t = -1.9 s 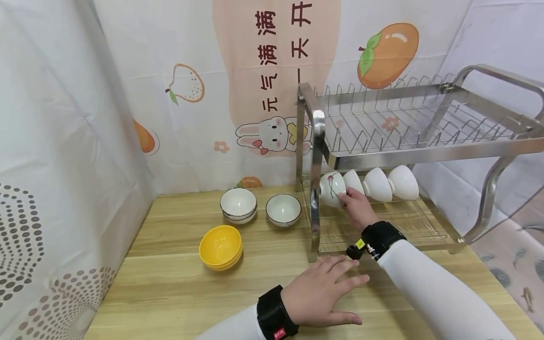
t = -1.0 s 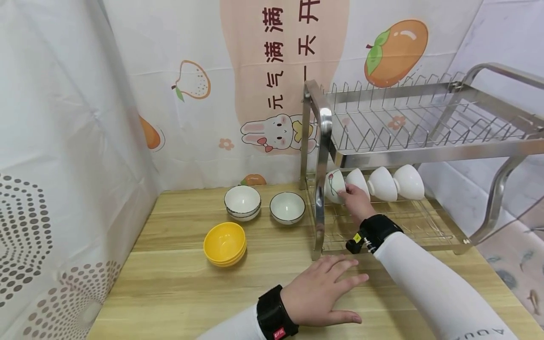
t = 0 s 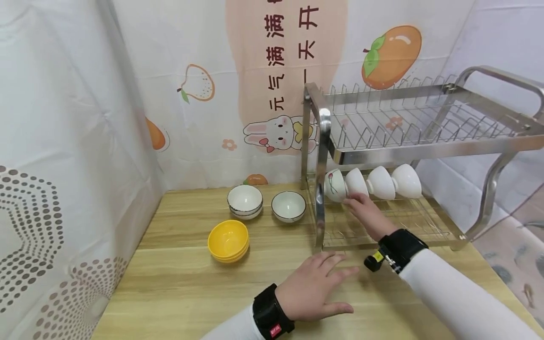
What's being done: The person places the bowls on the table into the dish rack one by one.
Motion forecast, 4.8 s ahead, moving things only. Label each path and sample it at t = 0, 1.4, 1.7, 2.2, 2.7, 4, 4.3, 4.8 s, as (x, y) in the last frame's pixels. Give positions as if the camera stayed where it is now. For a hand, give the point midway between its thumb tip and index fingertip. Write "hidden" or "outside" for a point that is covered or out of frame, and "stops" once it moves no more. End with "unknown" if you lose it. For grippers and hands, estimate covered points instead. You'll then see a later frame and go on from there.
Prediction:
white bowl with flower pattern: (288, 207) (288, 207) (288, 207) (290, 204) (288, 205) (296, 260) (314, 275) (339, 287)
left hand: (362, 291) (306, 236) (307, 221) (303, 217) (302, 221) (307, 284) (321, 302) (347, 321)
right hand: (354, 197) (382, 275) (387, 281) (391, 285) (389, 289) (377, 296) (370, 303) (363, 317)

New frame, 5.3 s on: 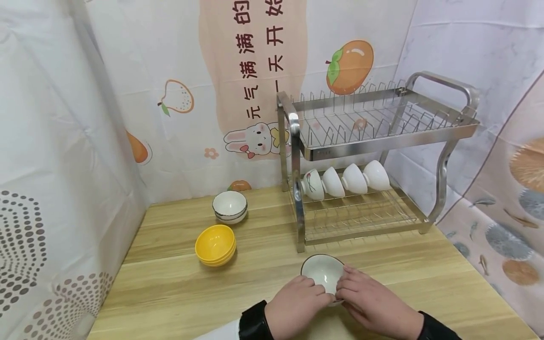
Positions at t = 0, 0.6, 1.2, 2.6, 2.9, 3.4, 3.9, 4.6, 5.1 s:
white bowl with flower pattern: (323, 276) (326, 267) (339, 224) (301, 187) (299, 186) (299, 184) (299, 185) (298, 184) (303, 186)
left hand: (332, 308) (333, 297) (347, 295) (339, 285) (336, 284) (334, 284) (333, 285) stops
right hand: (344, 305) (345, 296) (351, 238) (311, 196) (309, 193) (310, 189) (309, 189) (310, 192) (310, 196)

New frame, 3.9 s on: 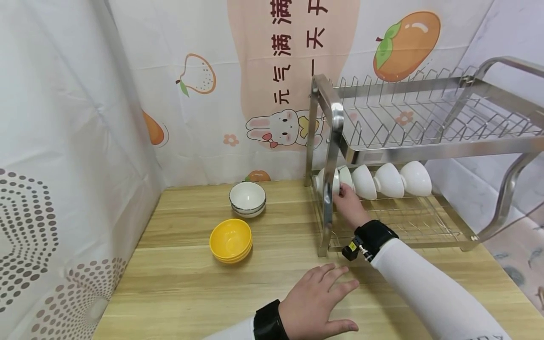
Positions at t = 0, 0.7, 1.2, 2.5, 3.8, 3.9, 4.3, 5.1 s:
yellow bowl: (230, 239) (230, 239) (230, 239) (230, 239) (231, 236) (232, 234) (272, 242) (344, 285)
left hand: (364, 308) (366, 311) (366, 313) (257, 245) (248, 255) (250, 253) (285, 270) (347, 319)
right hand: (338, 189) (340, 193) (339, 198) (384, 255) (396, 265) (396, 265) (386, 271) (366, 322)

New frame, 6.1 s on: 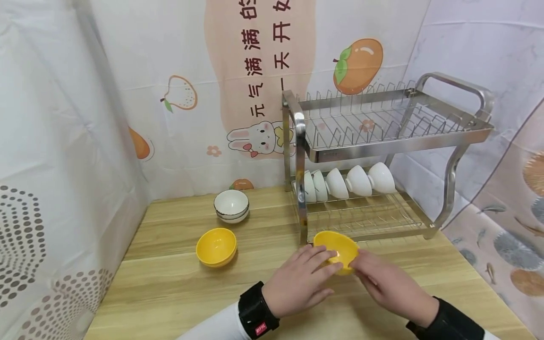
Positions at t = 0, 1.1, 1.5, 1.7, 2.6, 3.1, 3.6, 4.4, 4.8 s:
yellow bowl: (337, 250) (400, 204) stops
left hand: (344, 282) (381, 292) (382, 286) (381, 284) (325, 257) (297, 257) (254, 249) (231, 262) (232, 260)
right hand: (355, 270) (420, 209) (423, 211) (425, 211) (381, 238) (355, 260) (357, 265) stops

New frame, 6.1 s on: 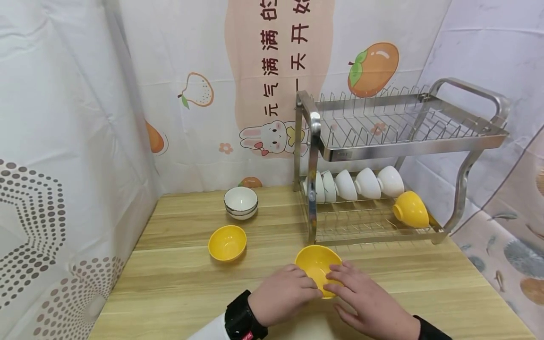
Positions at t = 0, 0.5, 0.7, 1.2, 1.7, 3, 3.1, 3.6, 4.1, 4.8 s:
yellow bowl: (319, 267) (324, 267) (327, 266) (332, 258) (354, 237) (387, 209) stops
left hand: (322, 302) (327, 303) (329, 301) (336, 289) (353, 275) (361, 282) (359, 281) (350, 276) (331, 264) (269, 246)
right hand: (334, 301) (337, 304) (340, 303) (347, 291) (371, 259) (403, 222) (403, 224) (402, 222) (407, 222) (369, 260)

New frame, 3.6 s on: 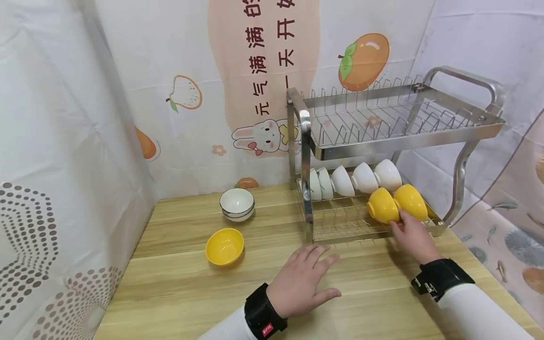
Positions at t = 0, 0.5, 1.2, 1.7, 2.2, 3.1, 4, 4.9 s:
yellow bowl: (224, 246) (224, 246) (224, 246) (223, 242) (224, 241) (304, 258) (320, 266) (354, 209)
left hand: (346, 276) (327, 264) (265, 248) (244, 253) (243, 254) (311, 286) (326, 296) (344, 283)
right hand: (400, 217) (404, 217) (366, 258) (357, 261) (356, 261) (337, 277) (338, 297) (373, 221)

